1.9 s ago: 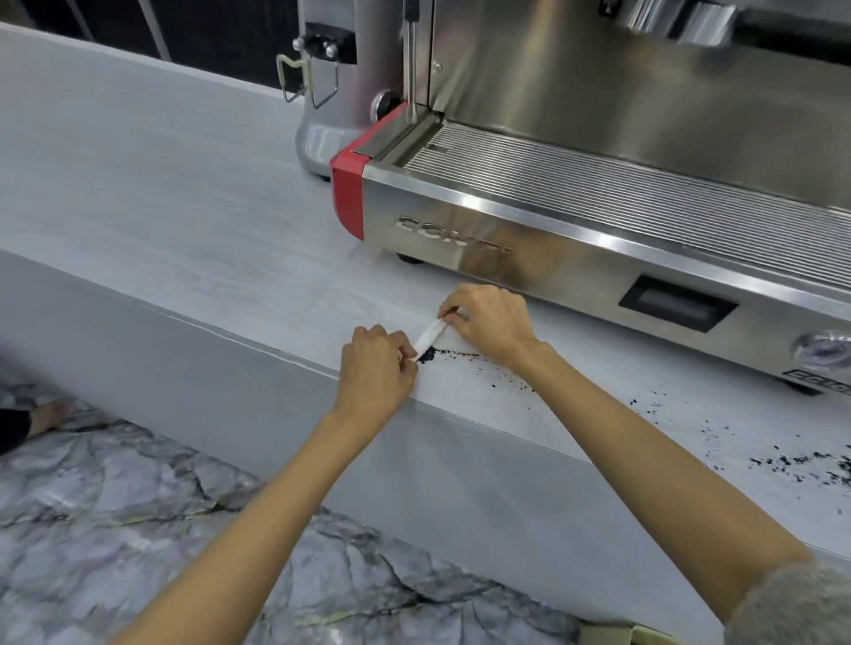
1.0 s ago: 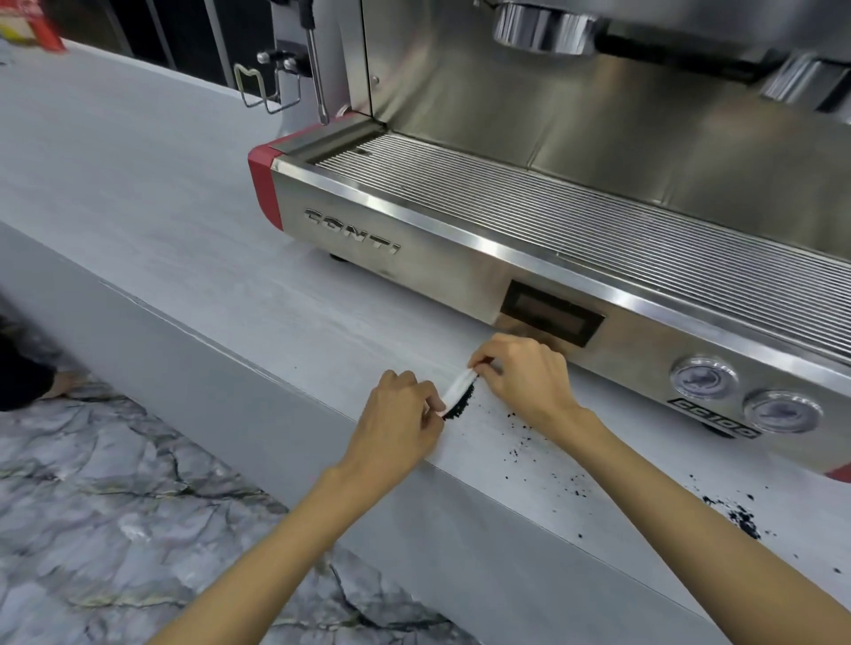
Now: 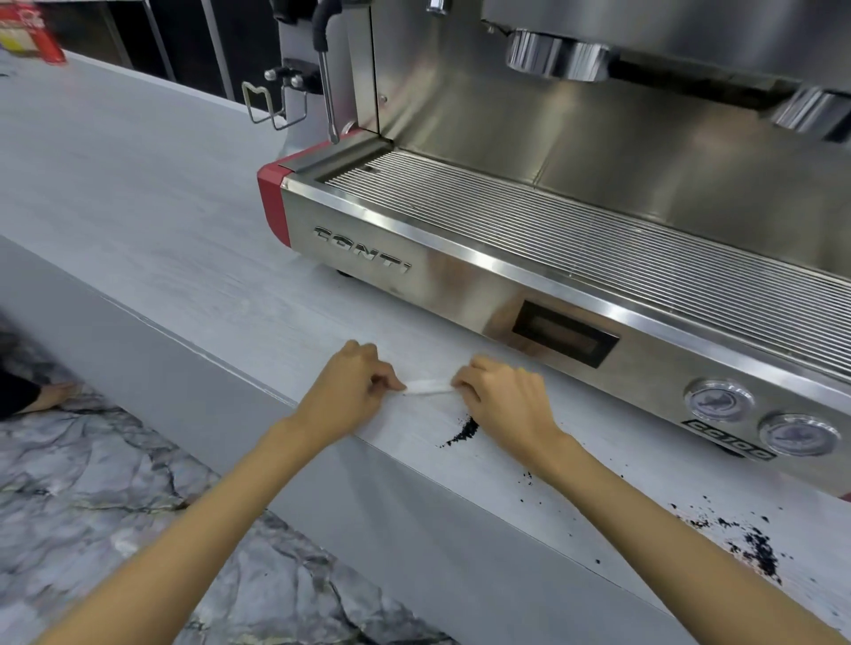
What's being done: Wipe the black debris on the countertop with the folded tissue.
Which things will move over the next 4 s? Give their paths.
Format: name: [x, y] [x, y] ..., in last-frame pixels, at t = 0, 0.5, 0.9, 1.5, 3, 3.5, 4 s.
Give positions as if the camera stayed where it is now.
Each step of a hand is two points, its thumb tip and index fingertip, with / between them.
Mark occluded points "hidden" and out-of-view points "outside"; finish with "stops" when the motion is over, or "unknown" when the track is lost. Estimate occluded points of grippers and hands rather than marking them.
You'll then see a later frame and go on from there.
folded white tissue: [427, 387] [439, 372] [483, 428] [430, 406] [560, 467] [514, 453] [588, 483]
left hand: [386, 376]/[404, 379] [400, 369]/[421, 370] [441, 414]/[463, 419] [401, 428]/[416, 422] [514, 445]/[532, 449] [486, 481]/[498, 475] [560, 509]/[570, 499]
right hand: [463, 370]/[455, 373] [481, 352]/[466, 353] [521, 410]/[507, 409] [453, 370]/[443, 373] [607, 459]/[588, 455] [533, 418]/[524, 419] [609, 446]/[597, 444]

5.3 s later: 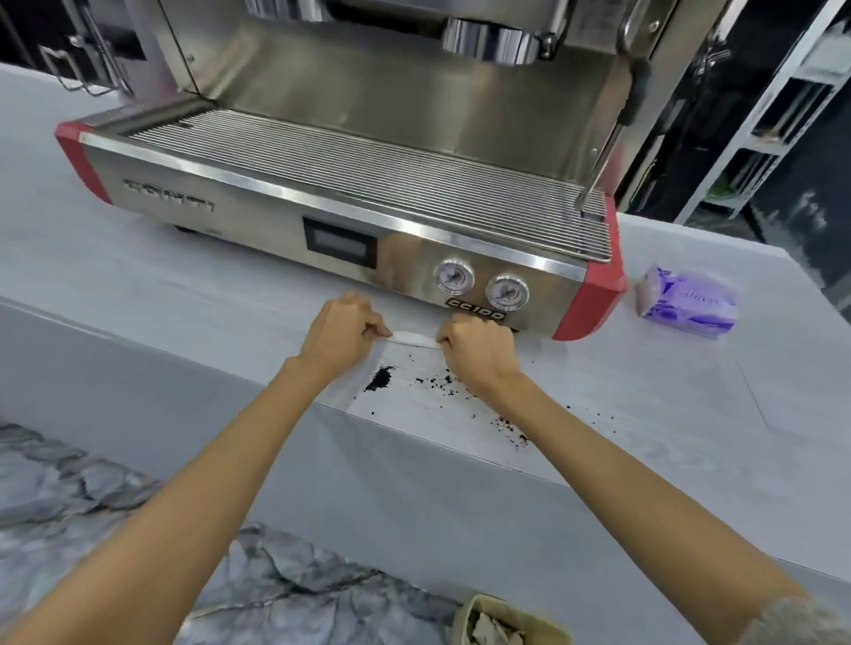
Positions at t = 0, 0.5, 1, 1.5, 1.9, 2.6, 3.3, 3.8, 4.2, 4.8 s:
folded white tissue: [414, 339] [360, 345] [400, 374] [479, 386] [454, 368] [494, 385] [545, 371] [503, 374] [430, 376] [474, 397]
left hand: [371, 327]/[386, 328] [317, 352]/[334, 350] [389, 402]/[389, 396] [471, 407]/[467, 399] [415, 376]/[430, 367] [455, 394]/[474, 383] [507, 358]/[521, 354] [465, 360]/[479, 354] [392, 388]/[411, 381] [443, 419]/[459, 407]
right hand: [456, 333]/[443, 334] [391, 319]/[384, 322] [403, 338]/[396, 345] [485, 349]/[472, 354] [491, 346]/[479, 348] [521, 360]/[510, 365] [591, 364]/[569, 362] [544, 366]/[533, 365] [457, 349]/[447, 350] [489, 365]/[479, 365]

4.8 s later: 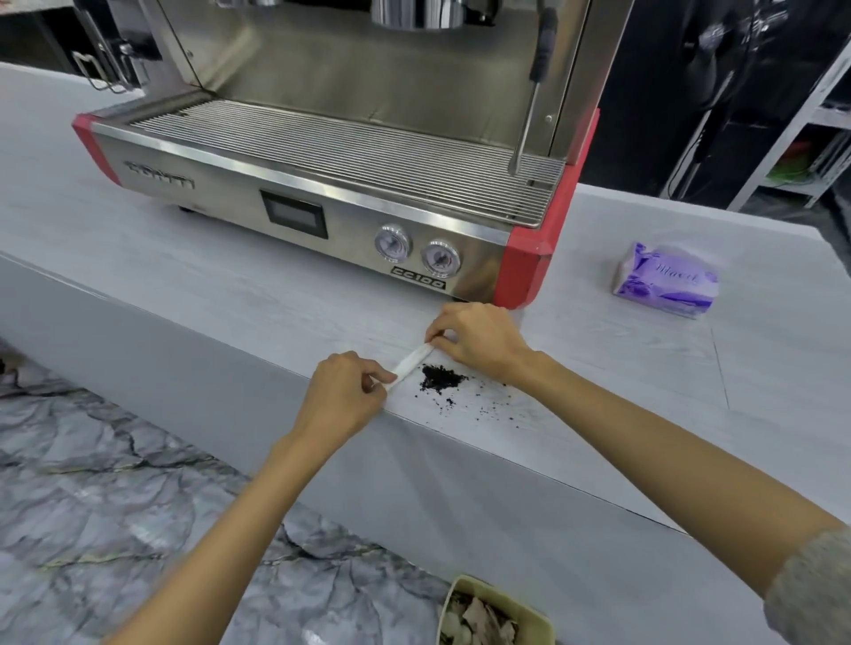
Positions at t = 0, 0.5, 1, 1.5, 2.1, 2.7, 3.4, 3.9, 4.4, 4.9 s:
folded white tissue: [411, 362] [444, 377] [545, 409] [553, 366] [568, 402] [499, 405] [612, 360] [607, 409] [572, 396] [586, 411]
left hand: [373, 379]/[393, 370] [420, 399]/[434, 389] [538, 439]/[541, 420] [515, 368]/[533, 362] [526, 392]/[545, 391] [487, 436]/[487, 427] [573, 353]/[588, 352] [563, 379]/[580, 392] [531, 396]/[547, 401] [544, 411]/[561, 416]
right hand: [430, 333]/[424, 333] [461, 343]/[454, 347] [551, 369]/[541, 371] [590, 345]/[577, 346] [610, 387]/[600, 388] [509, 370]/[501, 372] [654, 351]/[643, 350] [657, 413]/[642, 412] [611, 380]/[599, 379] [628, 396]/[615, 395]

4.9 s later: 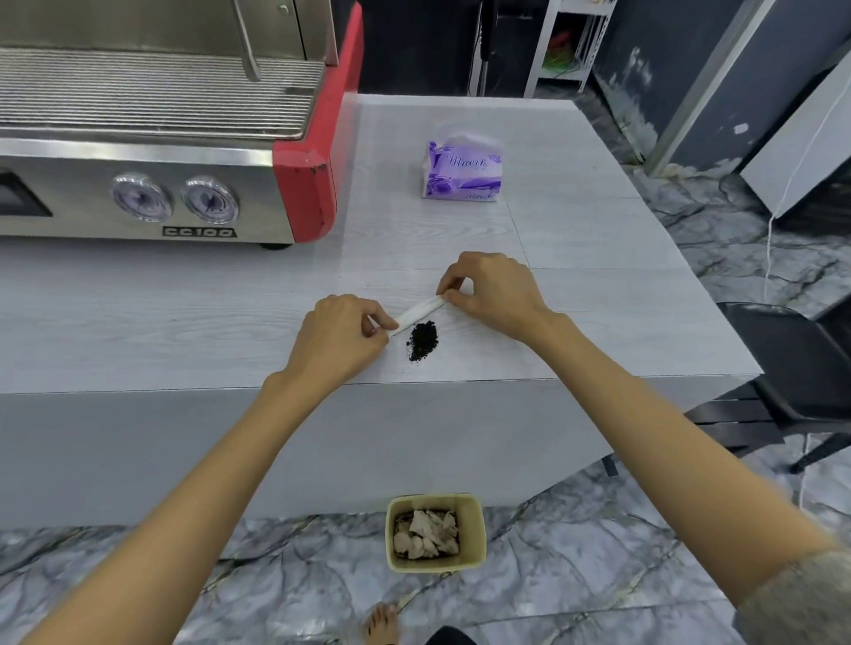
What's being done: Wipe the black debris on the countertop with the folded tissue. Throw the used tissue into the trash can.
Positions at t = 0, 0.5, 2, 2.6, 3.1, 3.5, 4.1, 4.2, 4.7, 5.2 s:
folded white tissue: [418, 313] [441, 328] [455, 323] [501, 322] [491, 348] [479, 364] [470, 359] [465, 339] [467, 385] [461, 365]
left hand: [379, 327]/[397, 325] [422, 356]/[429, 346] [413, 330]/[428, 328] [461, 315]/[475, 316] [450, 326]/[464, 333] [433, 345]/[448, 351] [419, 351]/[439, 353] [416, 331]/[436, 333] [416, 375]/[438, 381] [408, 359]/[430, 362]
right hand: [449, 286]/[440, 289] [456, 289]/[450, 294] [492, 299]/[481, 303] [540, 308]/[529, 309] [537, 349]/[524, 345] [525, 362]/[512, 362] [511, 350]/[501, 350] [507, 332]/[495, 331] [509, 366]/[497, 369] [508, 351]/[500, 351]

